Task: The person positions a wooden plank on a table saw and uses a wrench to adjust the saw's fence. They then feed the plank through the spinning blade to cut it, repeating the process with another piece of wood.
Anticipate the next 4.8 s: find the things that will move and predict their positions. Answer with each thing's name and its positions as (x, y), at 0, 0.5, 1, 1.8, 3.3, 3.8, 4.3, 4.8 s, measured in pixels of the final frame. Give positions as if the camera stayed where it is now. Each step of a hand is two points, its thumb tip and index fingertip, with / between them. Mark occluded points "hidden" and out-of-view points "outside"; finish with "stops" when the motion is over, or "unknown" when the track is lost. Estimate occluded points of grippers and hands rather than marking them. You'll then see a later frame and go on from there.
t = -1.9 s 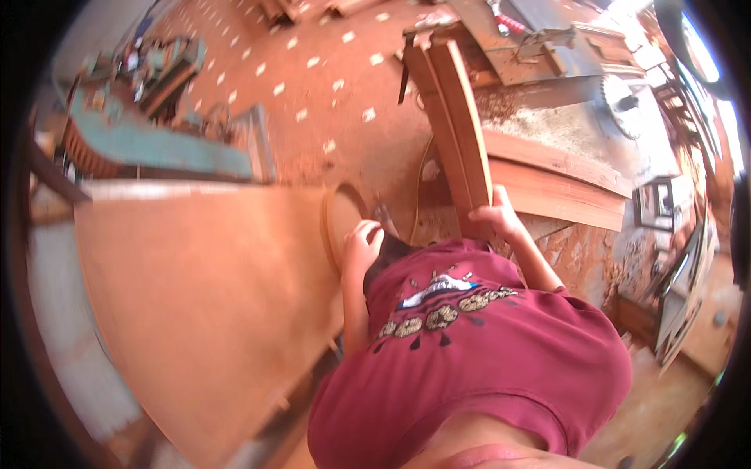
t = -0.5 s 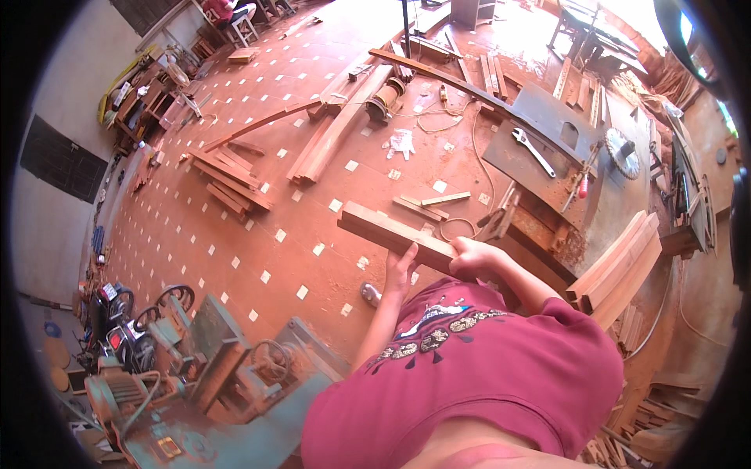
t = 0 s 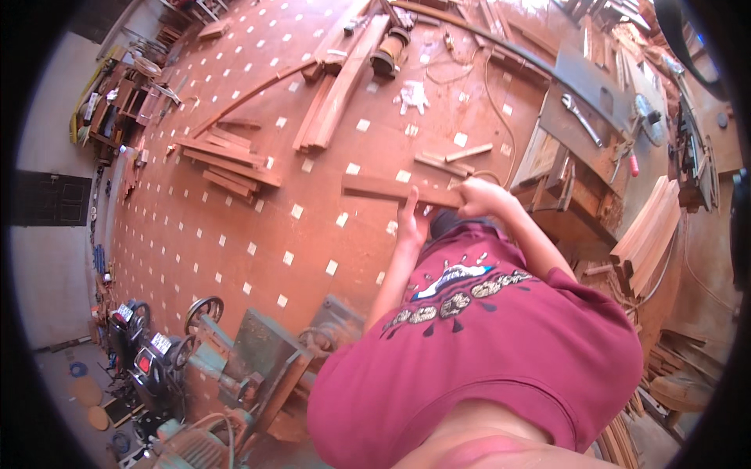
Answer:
reddish wooden plank: (401, 192) (345, 99) (298, 26) outside (533, 139) (621, 116) hidden hidden
reddish wooden plank: (401, 186) (346, 105) (295, 35) outside (477, 17) (500, 35) stops
left hand: (412, 191)/(419, 183) (337, 111)/(351, 108) (280, 30)/(290, 27) outside (465, 23)/(470, 23) (495, 42)/(494, 44) (499, 51)/(488, 50) (502, 49)/(492, 48)
right hand: (461, 214)/(459, 199) (389, 107)/(384, 85) (464, 35)/(464, 50) (449, 28)/(460, 40) (511, 213)/(539, 191) (649, 174)/(658, 146) (638, 108)/(634, 95) (623, 139)/(622, 141)

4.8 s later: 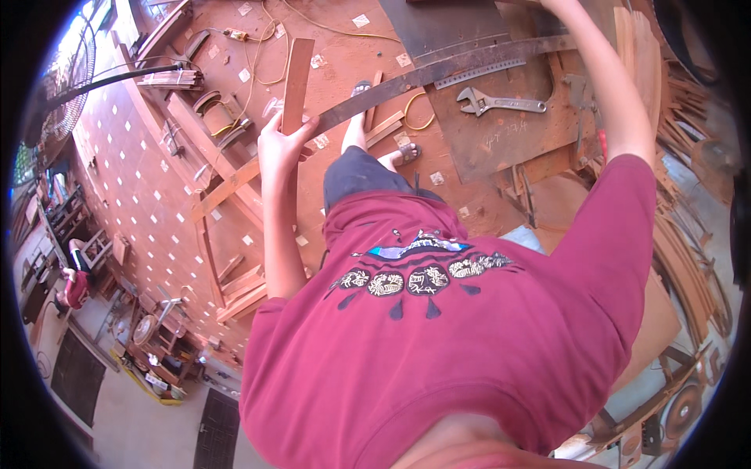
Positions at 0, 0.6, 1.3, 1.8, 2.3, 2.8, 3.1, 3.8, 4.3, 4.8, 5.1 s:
reddish wooden plank: hidden (473, 9) (503, 21) stops
reddish wooden plank: (292, 111) (294, 107) (282, 82) (344, 53) (468, 134) (619, 146) (603, 87) (595, 80) stops
red-handled toggle clamp: (600, 131) (600, 131) (600, 131) (600, 131) (600, 131) (600, 131) (600, 131) (598, 107) (580, 76) (567, 74) (568, 78)
left hand: (318, 118)/(304, 117) (311, 116)/(300, 117) (304, 107)/(293, 102) (386, 79)/(374, 67) (499, 166)/(512, 164) (441, 119)/(420, 94) (376, 69)/(350, 64) (374, 45)/(363, 52) (369, 38)/(361, 46) stops
right hand: outside (506, 10)/(498, 2) (495, 119)/(500, 95) (539, 215)/(542, 209) (515, 211)/(529, 194) (640, 223)/(617, 214) (619, 121)/(608, 138) (604, 101)/(593, 89) (574, 62)/(576, 83) (564, 67)/(563, 75) (558, 70)/(562, 80)

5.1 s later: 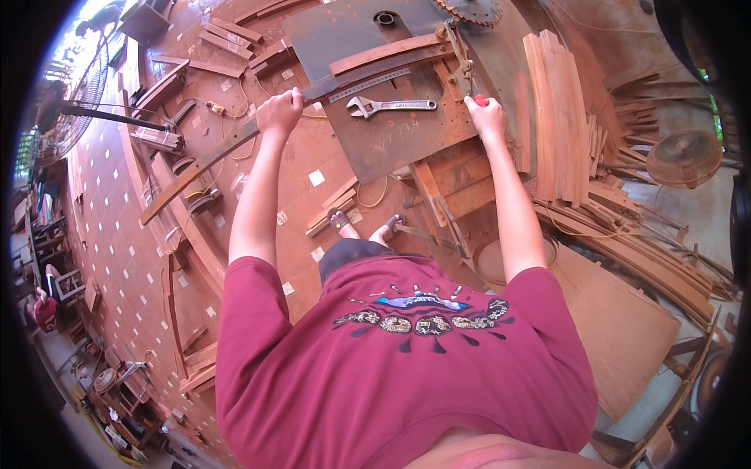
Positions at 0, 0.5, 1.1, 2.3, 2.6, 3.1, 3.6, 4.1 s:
reddish wooden plank: (386, 52) (386, 52) (398, 72) outside outside outside (356, 3) (390, 58)
sliding metal saw table with long fence bar: (385, 86) (385, 86) (396, 107) outside outside outside (355, 31) (392, 86)
red-handled toggle clamp: (475, 95) (476, 92) (495, 126) outside outside outside (444, 36) (485, 106)
left hand: (296, 89)/(293, 100) (296, 85)/(293, 96) (306, 118)/(301, 133) (257, 16)/(253, 29) (255, 14)/(251, 26) (255, 7)/(251, 19) (275, 42)/(265, 60) (302, 103)/(294, 122)
right hand: (468, 95)/(478, 106) (463, 110)/(468, 109) (481, 143)/(486, 144) (409, 14)/(413, 17) (407, 11)/(411, 12) (409, 4)/(411, 5) (441, 53)/(441, 60) (475, 126)/(479, 128)

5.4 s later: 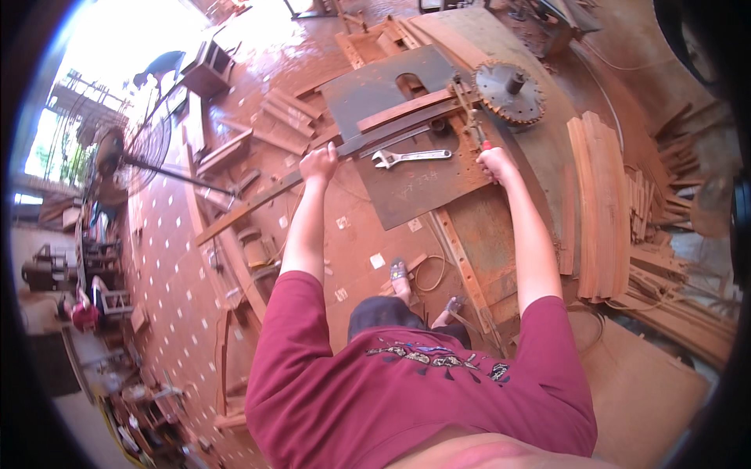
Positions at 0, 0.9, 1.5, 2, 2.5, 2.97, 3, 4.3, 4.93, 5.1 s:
reddish wooden plank: (404, 109) (412, 109) (417, 117) (406, 104) (403, 112) (415, 118) stops
sliding metal saw table with long fence bar: (405, 136) (412, 138) (418, 148) (418, 140) (418, 145) (416, 148) (417, 146) (413, 141) (415, 145) (414, 147)
red-handled toggle clamp: (483, 142) (495, 150) (511, 160) (532, 146) (527, 151) (504, 158) (503, 157) (493, 152) (506, 161) (508, 163)
left hand: (333, 144)/(328, 158) (335, 146)/(330, 161) (334, 160)/(331, 176) (330, 154)/(325, 171) (336, 152)/(327, 172) (345, 151)/(337, 167) (345, 151)/(338, 166) (338, 145)/(332, 161) (336, 159)/(328, 180) (335, 161)/(328, 183)
right hand: (479, 160)/(486, 164) (490, 164)/(491, 170) (506, 175)/(504, 175) (527, 168)/(527, 168) (519, 166)/(517, 168) (498, 169)/(498, 171) (497, 169)/(497, 171) (495, 161)/(497, 163) (510, 171)/(514, 171) (510, 174)/(515, 175)

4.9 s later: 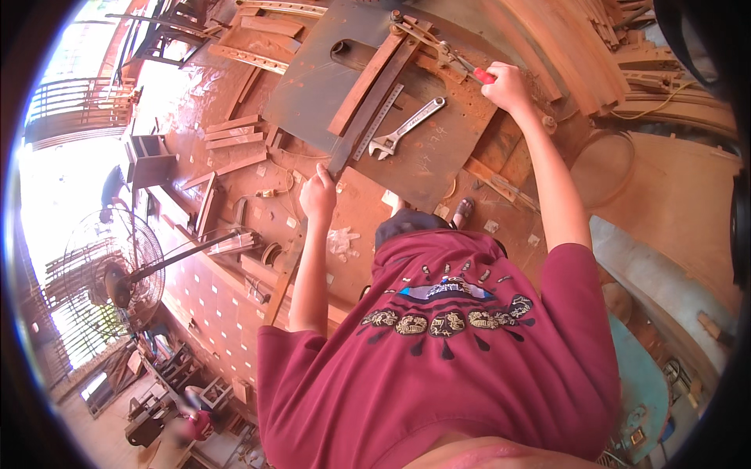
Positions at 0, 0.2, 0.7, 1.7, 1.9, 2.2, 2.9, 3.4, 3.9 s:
reddish wooden plank: (365, 81) (366, 83) (366, 87) (316, 75) (308, 70) (318, 61) (388, 94) (452, 135) (451, 132)
sliding metal saw table with long fence bar: (385, 108) (385, 110) (382, 115) (342, 94) (334, 88) (338, 84) (407, 121) (464, 163) (463, 159)
red-handled toggle clamp: (479, 74) (481, 76) (482, 82) (419, 48) (414, 41) (412, 42) (490, 86) (549, 137) (548, 138)
left hand: (321, 166)/(327, 186) (322, 168)/(329, 189) (324, 172)/(330, 193) (283, 136)/(287, 154) (278, 133)/(282, 150) (282, 129)/(284, 143) (344, 164)/(343, 178) (404, 207)/(401, 220) (405, 211)/(404, 224)
right hand: (488, 83)/(491, 80) (490, 85)/(494, 83) (489, 92)/(489, 86) (426, 62)/(432, 67) (417, 53)/(425, 61) (420, 57)/(425, 60) (490, 100)/(493, 103) (544, 146)/(549, 151) (549, 148)/(551, 156)

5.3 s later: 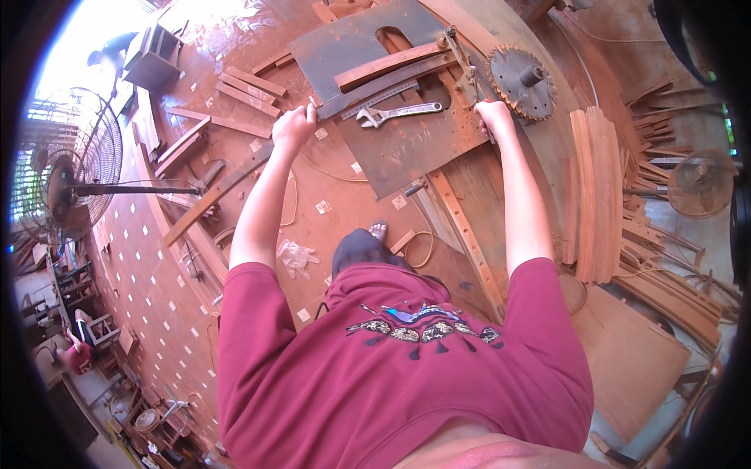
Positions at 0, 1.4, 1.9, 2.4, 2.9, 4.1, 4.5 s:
reddish wooden plank: (388, 63) (465, 184) (477, 204) (465, 180) (409, 88) (416, 100) (456, 168)
sliding metal saw table with long fence bar: (393, 94) (461, 216) (471, 234) (462, 211) (414, 120) (414, 130) (451, 198)
red-handled toggle clamp: (479, 100) (543, 220) (548, 239) (541, 219) (502, 129) (506, 141) (536, 207)
left hand: (312, 106)/(305, 119) (431, 237)/(412, 201) (442, 254)/(435, 223) (427, 229)/(423, 195) (373, 137)/(363, 95) (382, 155)/(365, 108) (422, 219)/(405, 177)
right hand: (476, 111)/(480, 121) (534, 223)/(537, 231) (541, 241)/(541, 248) (534, 221)/(534, 228) (495, 133)/(498, 144) (495, 147)/(502, 159) (525, 212)/(531, 221)

